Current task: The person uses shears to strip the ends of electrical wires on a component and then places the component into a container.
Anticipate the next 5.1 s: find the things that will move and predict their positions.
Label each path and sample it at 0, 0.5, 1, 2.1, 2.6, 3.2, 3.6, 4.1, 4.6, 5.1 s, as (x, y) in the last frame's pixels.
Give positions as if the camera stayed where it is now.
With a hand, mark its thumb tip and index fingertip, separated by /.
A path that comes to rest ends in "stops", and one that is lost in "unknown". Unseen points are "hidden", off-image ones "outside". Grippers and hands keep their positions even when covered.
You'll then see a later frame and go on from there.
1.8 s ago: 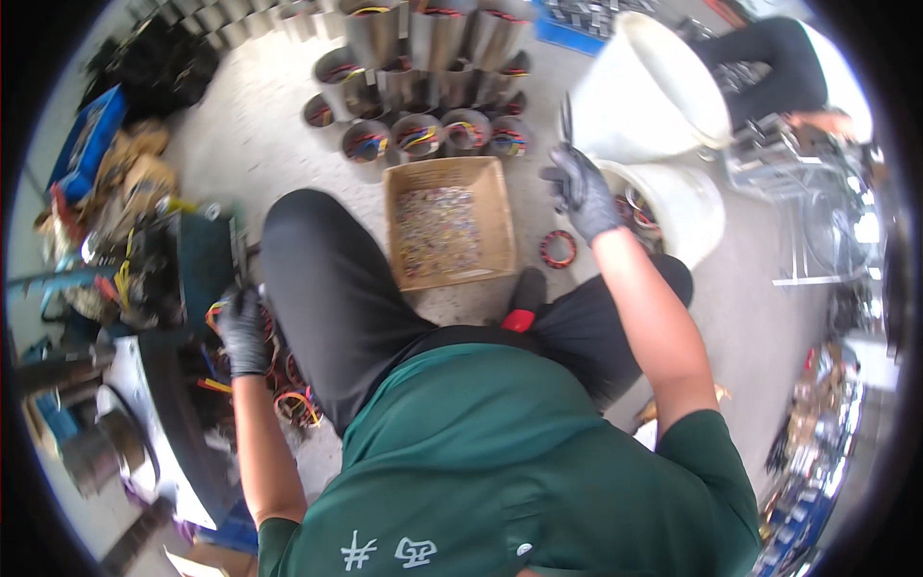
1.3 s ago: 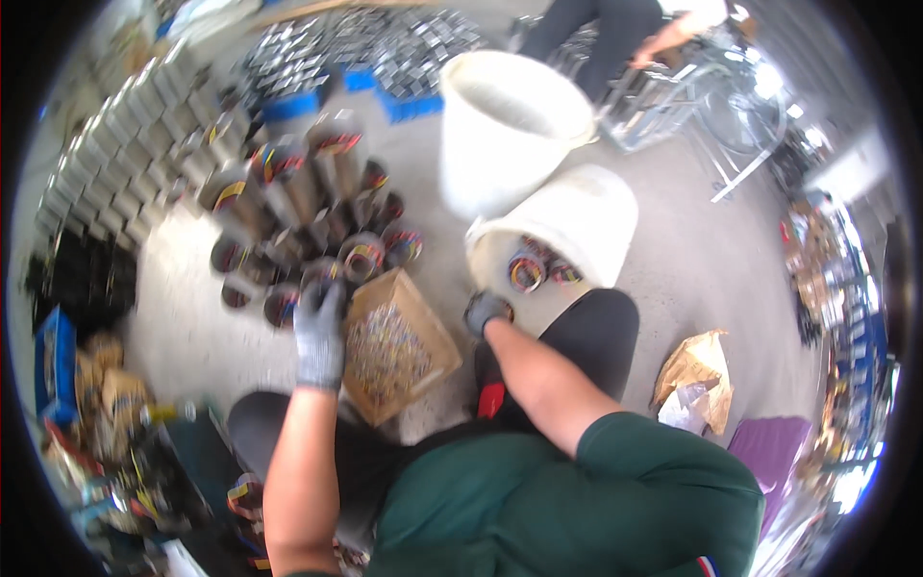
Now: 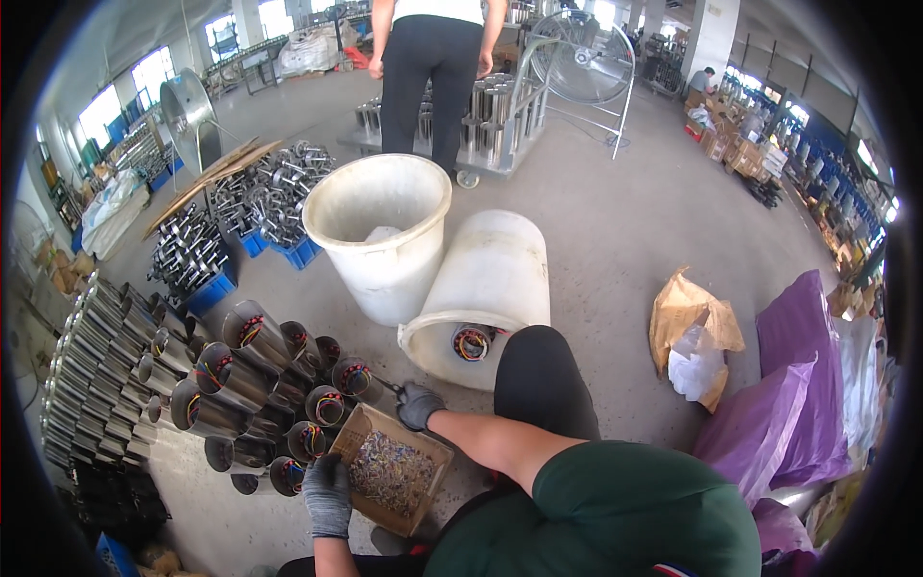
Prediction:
black-handled metal shears: (397, 391) (341, 399) (347, 404) (368, 406) (365, 386) (388, 387) (402, 424) (382, 457) (375, 466) (377, 471)
ring stator with colored wires: (411, 401) (350, 444) (351, 448) (367, 445) (359, 434) (371, 431) (366, 464) (340, 497) (354, 492) (343, 484)
left hand: (338, 466)/(337, 459) (360, 463)/(349, 444) (372, 468)/(363, 449) (389, 466)/(377, 456) (355, 451)/(377, 456) (318, 459)/(323, 449) (301, 466)/(311, 453) (320, 471)/(320, 463) (334, 473)/(342, 471) (329, 471)/(332, 464)
right hand: (401, 401)/(406, 392) (340, 421)/(338, 417) (342, 437)/(344, 430) (347, 426)/(356, 409) (350, 414)/(350, 387) (368, 403)/(368, 400) (382, 432)/(382, 439) (375, 474)/(370, 459) (373, 483)/(366, 475) (369, 472)/(380, 482)

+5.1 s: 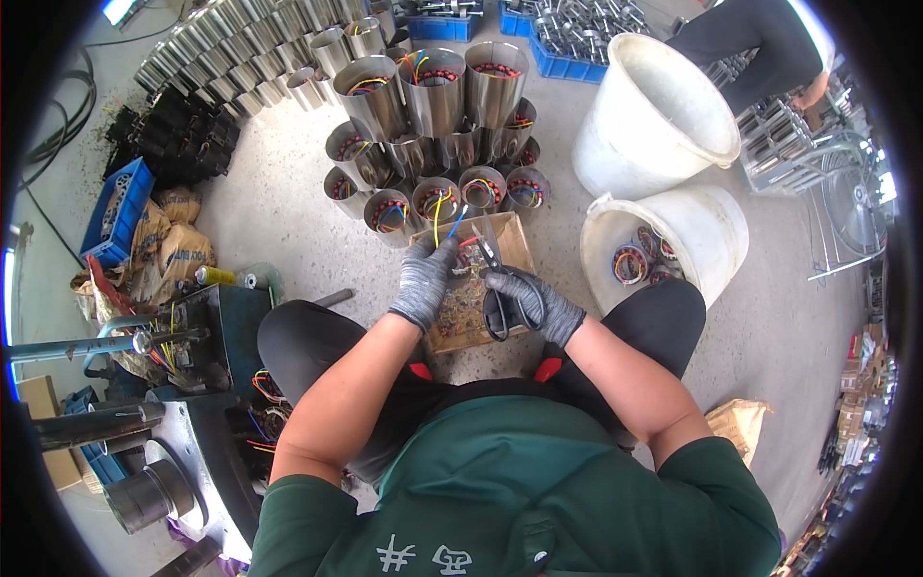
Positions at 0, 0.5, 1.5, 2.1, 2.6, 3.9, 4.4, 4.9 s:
black-handled metal shears: (496, 280) (502, 286) (506, 293) (501, 296) (507, 288) (517, 263) (514, 264) (534, 266)
ring stator with colored wires: (456, 263) (466, 277) (464, 292) (460, 281) (466, 291) (248, 288) (302, 416) hidden
left hand: (454, 240)/(459, 237) (468, 252)/(473, 250) (471, 269)/(473, 260) (460, 253)/(468, 250) (471, 266)/(474, 260) (235, 281)/(242, 268) (297, 416)/(294, 409) (286, 420)/(284, 413)
right hand: (492, 275)/(485, 290) (496, 278)/(494, 301) (492, 288)/(490, 299) (491, 292)/(493, 307) (499, 274)/(492, 293) (515, 256)/(510, 258) (512, 264)/(506, 261) (512, 264)/(514, 253)

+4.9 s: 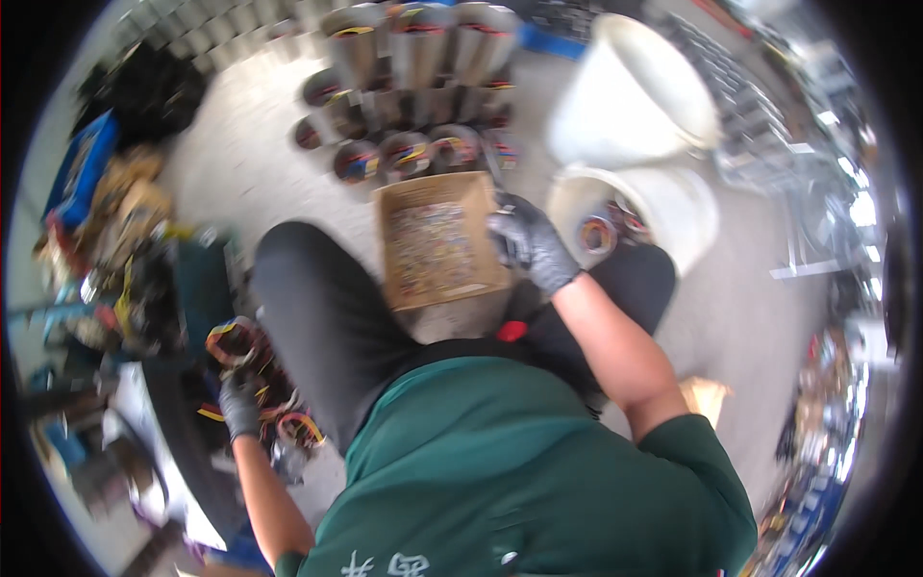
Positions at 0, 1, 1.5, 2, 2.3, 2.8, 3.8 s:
black-handled metal shears: (503, 219) (676, 224) (699, 216) (666, 240) (613, 257) (629, 250) (557, 279)
ring stator with colored wires: (596, 234) (596, 234) (596, 234) (596, 234) (596, 234) (642, 231) (590, 271)
white plastic bucket: (637, 216) (636, 222) (661, 224) stops
left hand: (240, 386)/(237, 379) (430, 163)/(434, 148) (441, 187)/(444, 173) (422, 220)/(424, 210) (414, 234)/(412, 225) (407, 241)/(404, 233) (394, 244)/(391, 236)
right hand: (481, 215)/(483, 205) (678, 244)/(687, 228) (699, 232)/(707, 220) (662, 247)/(671, 235) (605, 271)/(618, 265) (623, 259)/(624, 260) (573, 279)/(572, 277)

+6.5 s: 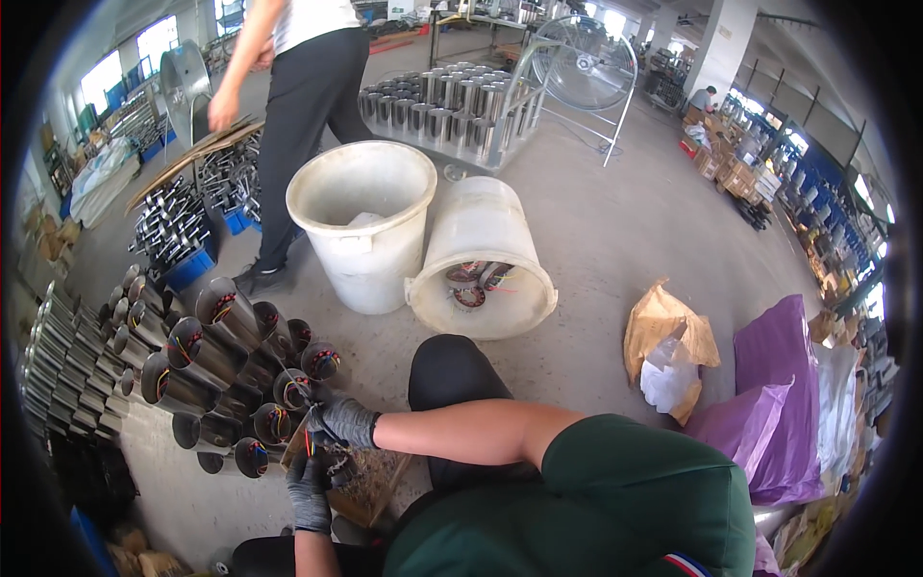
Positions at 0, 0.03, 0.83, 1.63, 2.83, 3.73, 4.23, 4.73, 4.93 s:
black-handled metal shears: (312, 404) (311, 405) (328, 418) (334, 442) (348, 441) (356, 451) (343, 430) (345, 453) (350, 453)
ring stator with colored wires: (332, 462) (332, 462) (309, 473) (305, 477) (324, 480) (324, 474) (326, 475) (334, 473) (336, 476)
left hand: (311, 458)/(315, 449) (312, 458)/(314, 448) (287, 458)/(286, 448) (289, 463)/(292, 455) (304, 460)/(307, 454) (311, 458)/(311, 452) (312, 457)/(312, 453) (323, 458)/(322, 448) (328, 462)/(328, 449)
right hand: (309, 423)/(297, 399) (308, 424)/(296, 400) (326, 435)/(319, 422) (328, 442)/(331, 451) (353, 453)/(344, 444) (349, 458)/(349, 457) (348, 449)/(339, 438) (341, 467)/(340, 459) (344, 463)/(345, 462)

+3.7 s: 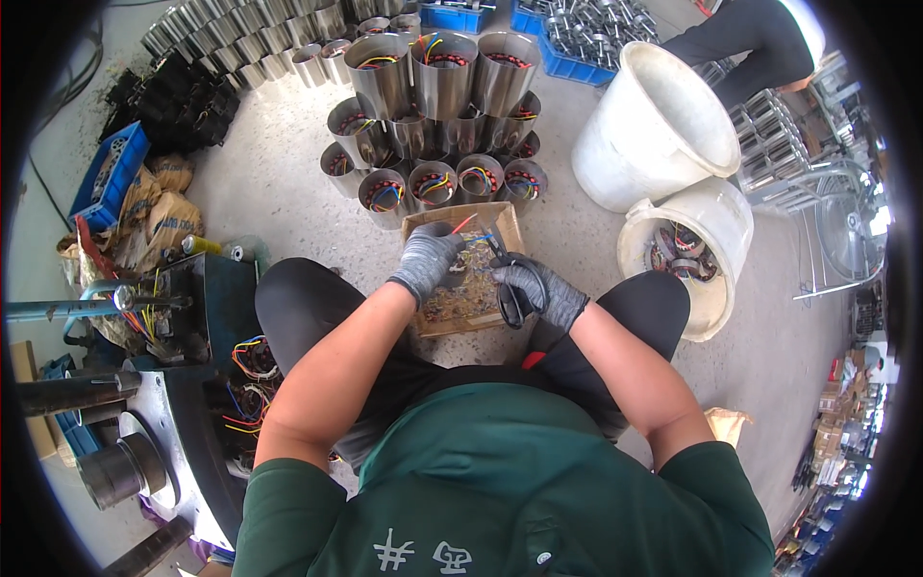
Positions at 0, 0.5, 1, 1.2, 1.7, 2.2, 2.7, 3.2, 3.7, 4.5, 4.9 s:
black-handled metal shears: (505, 274) (517, 249) (499, 267) (503, 272) (515, 262) (543, 229) (556, 222) (542, 224) (553, 224) (540, 227) (601, 182)
ring stator with colored wires: (447, 263) (450, 265) (456, 270) (457, 275) (442, 270) (259, 241) (258, 428) (259, 407) (259, 407) (259, 407) hidden
left hand: (459, 241)/(459, 235) (463, 241)/(461, 237) (467, 250)/(472, 242) (470, 258)/(478, 248) (453, 229)/(454, 220) (223, 251)/(233, 241) (252, 423)/(254, 418) (285, 439)/(284, 438) (325, 437)/(302, 429) (307, 453)/(297, 461) (247, 405)/(238, 404)
right hand: (496, 274)/(489, 272) (507, 267)/(503, 250) (487, 274)/(484, 267) (494, 274)/(486, 273) (510, 259)/(507, 261) (536, 226)/(528, 219) (548, 216)/(535, 207) (540, 221)/(527, 211) (546, 217)/(537, 212) (534, 219)/(525, 214) (591, 204)/(604, 173)

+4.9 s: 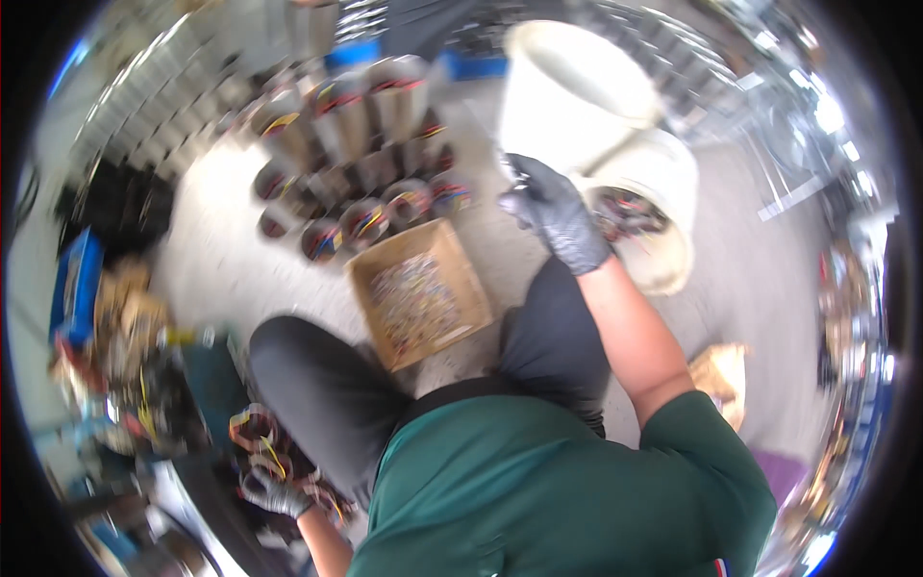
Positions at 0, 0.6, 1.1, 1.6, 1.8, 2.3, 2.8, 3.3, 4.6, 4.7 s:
black-handled metal shears: (512, 176) (605, 266) (602, 232) (585, 258) (578, 268) (557, 298) (531, 309) (539, 165) (470, 192) (474, 210)
ring stator with colored wires: hidden (612, 225) (601, 219) (595, 260) (578, 291) (567, 311) (563, 312) (539, 196) (452, 234) (456, 228)
ring stator with red windings: hidden hidden hidden (607, 234) (597, 263) (597, 286) stops
left hand: (255, 470)/(247, 471) (380, 241)/(383, 237) (407, 285)/(404, 285) (409, 293)/(405, 290) (413, 295)/(407, 293) (415, 295)/(407, 295) (404, 297)/(396, 295) (412, 259)/(408, 256) (394, 248)/(397, 250) (404, 245)/(408, 253)
right hand: (506, 202)/(515, 166) (599, 276)/(602, 274) (605, 228)/(616, 224) (592, 287)/(594, 285) (584, 324)/(580, 322) (556, 316)/(564, 311) (530, 314)/(539, 309) (526, 182)/(527, 188) (458, 211)/(458, 211) (464, 214)/(459, 211)

